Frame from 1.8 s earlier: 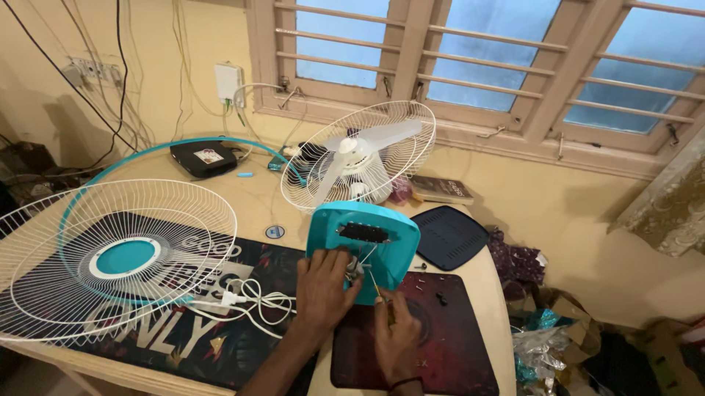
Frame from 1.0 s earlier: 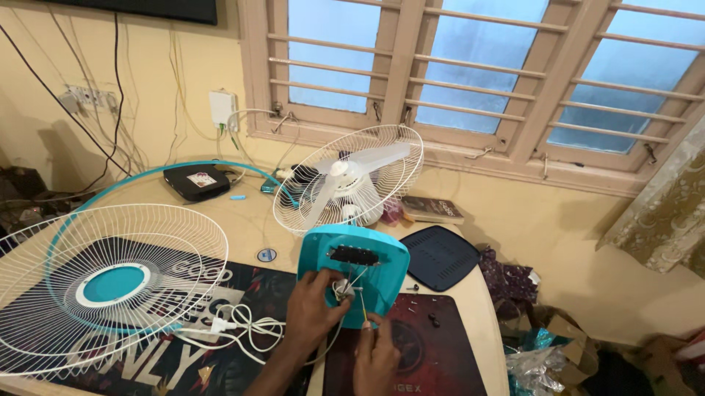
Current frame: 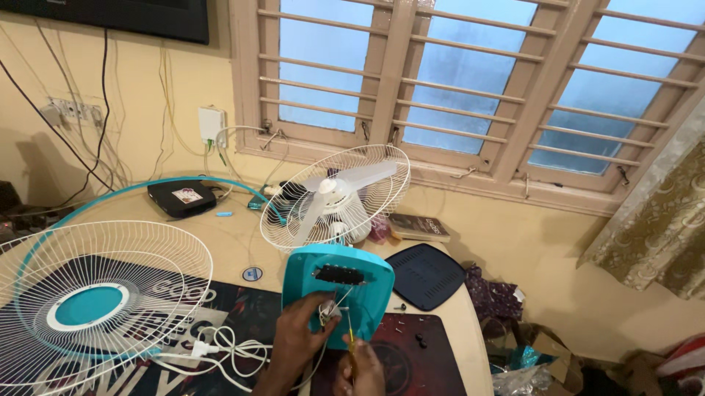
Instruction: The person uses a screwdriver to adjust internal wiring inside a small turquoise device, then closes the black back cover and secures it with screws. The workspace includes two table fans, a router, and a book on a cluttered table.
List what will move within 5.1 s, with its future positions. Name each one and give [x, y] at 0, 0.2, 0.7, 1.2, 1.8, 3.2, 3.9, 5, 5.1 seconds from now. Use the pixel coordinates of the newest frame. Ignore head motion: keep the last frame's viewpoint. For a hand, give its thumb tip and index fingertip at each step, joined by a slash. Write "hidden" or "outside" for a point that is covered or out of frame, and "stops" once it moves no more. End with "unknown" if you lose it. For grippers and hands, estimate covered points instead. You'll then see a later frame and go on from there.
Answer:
right hand: [360, 344]/[345, 340] [357, 352]/[361, 333] [355, 355]/[356, 335] [351, 353]/[353, 332] [352, 356]/[352, 334] [360, 350]/[344, 337] [359, 348]/[357, 332] [346, 340]/[337, 333] [349, 341]/[336, 330]

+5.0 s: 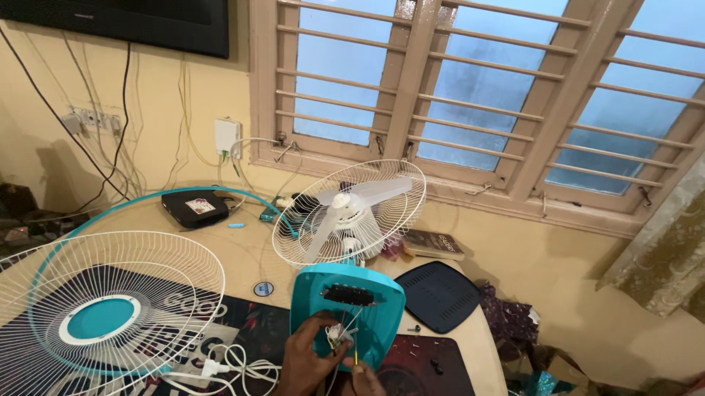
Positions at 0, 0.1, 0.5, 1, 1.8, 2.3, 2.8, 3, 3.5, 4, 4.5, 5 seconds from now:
right hand: [356, 360]/[347, 351] [359, 361]/[346, 349] [364, 362]/[348, 347] [362, 359]/[366, 344] [350, 358]/[352, 346] [360, 357]/[362, 346] [355, 359]/[357, 347] stops

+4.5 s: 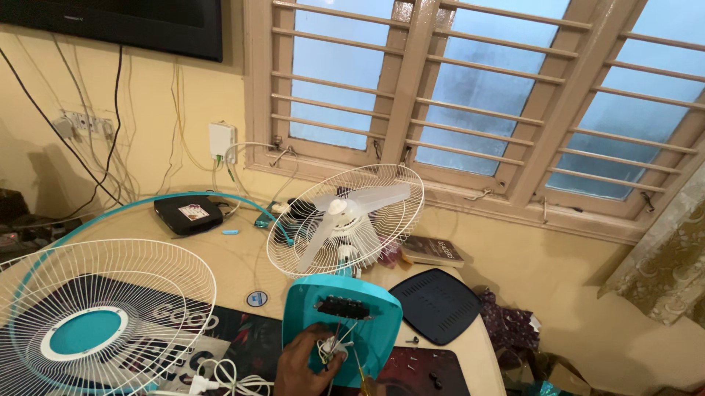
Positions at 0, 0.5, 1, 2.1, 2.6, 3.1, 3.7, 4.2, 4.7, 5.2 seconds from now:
right hand: [352, 368]/[352, 357] [350, 368]/[350, 358] [369, 387]/[368, 373] [362, 387]/[368, 367] [367, 384]/[368, 368] [365, 382]/[367, 368] [367, 384]/[370, 365] [358, 393]/[359, 364] [359, 385]/[359, 365] [361, 388]/[356, 369]

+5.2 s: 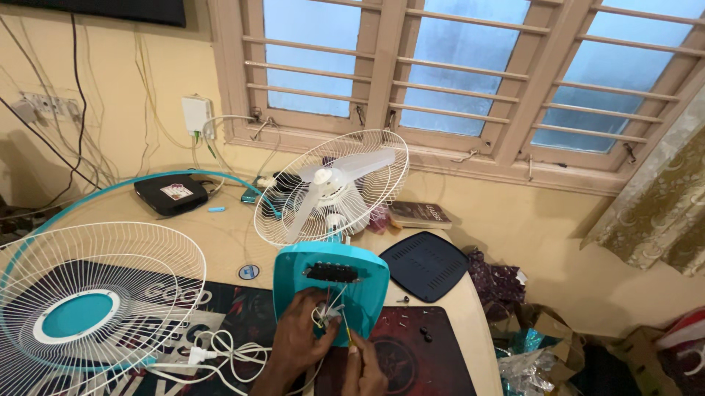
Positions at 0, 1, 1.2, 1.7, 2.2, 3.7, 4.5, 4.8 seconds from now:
right hand: [358, 347]/[353, 331] [358, 349]/[359, 329] [358, 350]/[358, 329] [358, 349]/[357, 326] [353, 347]/[354, 322] [346, 339]/[346, 329] [354, 333]/[338, 328] [346, 332]/[339, 335]

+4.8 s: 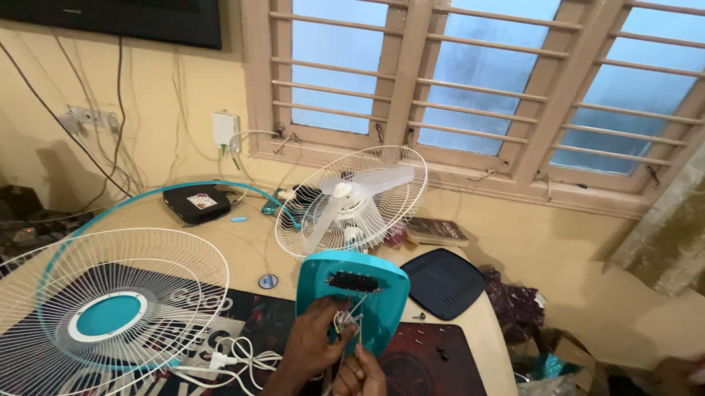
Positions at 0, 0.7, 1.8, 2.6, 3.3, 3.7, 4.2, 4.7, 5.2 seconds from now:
right hand: [361, 344]/[353, 346] [360, 343]/[360, 341] [360, 346]/[364, 347] [360, 339]/[358, 333] [368, 342]/[358, 334] [372, 347]/[362, 344] [366, 358]/[366, 337] stops

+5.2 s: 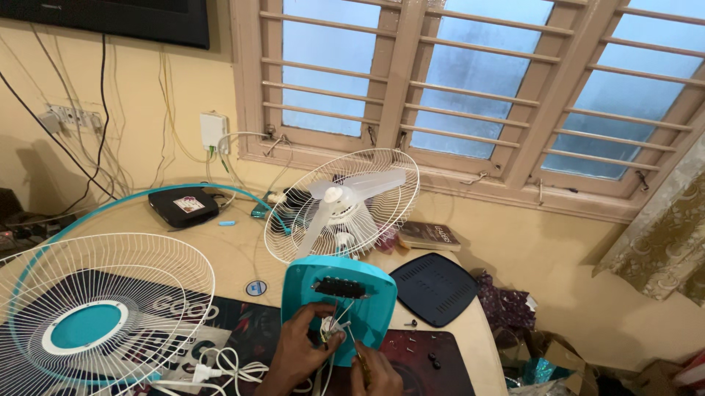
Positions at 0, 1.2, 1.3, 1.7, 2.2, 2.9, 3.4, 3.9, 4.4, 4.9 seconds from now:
yellow-handled screwdriver: [359, 353] [352, 347] [351, 347] [361, 347] [357, 343] [357, 345] [358, 345] [351, 337] [352, 344] [355, 347]
right hand: [358, 360]/[360, 339] [364, 351]/[354, 338] [363, 357]/[350, 343] [368, 349]/[369, 344] [361, 361]/[359, 337] [360, 356]/[360, 334] [359, 356]/[358, 335] [352, 349]/[354, 329] [358, 346]/[353, 342] [365, 345]/[351, 336]

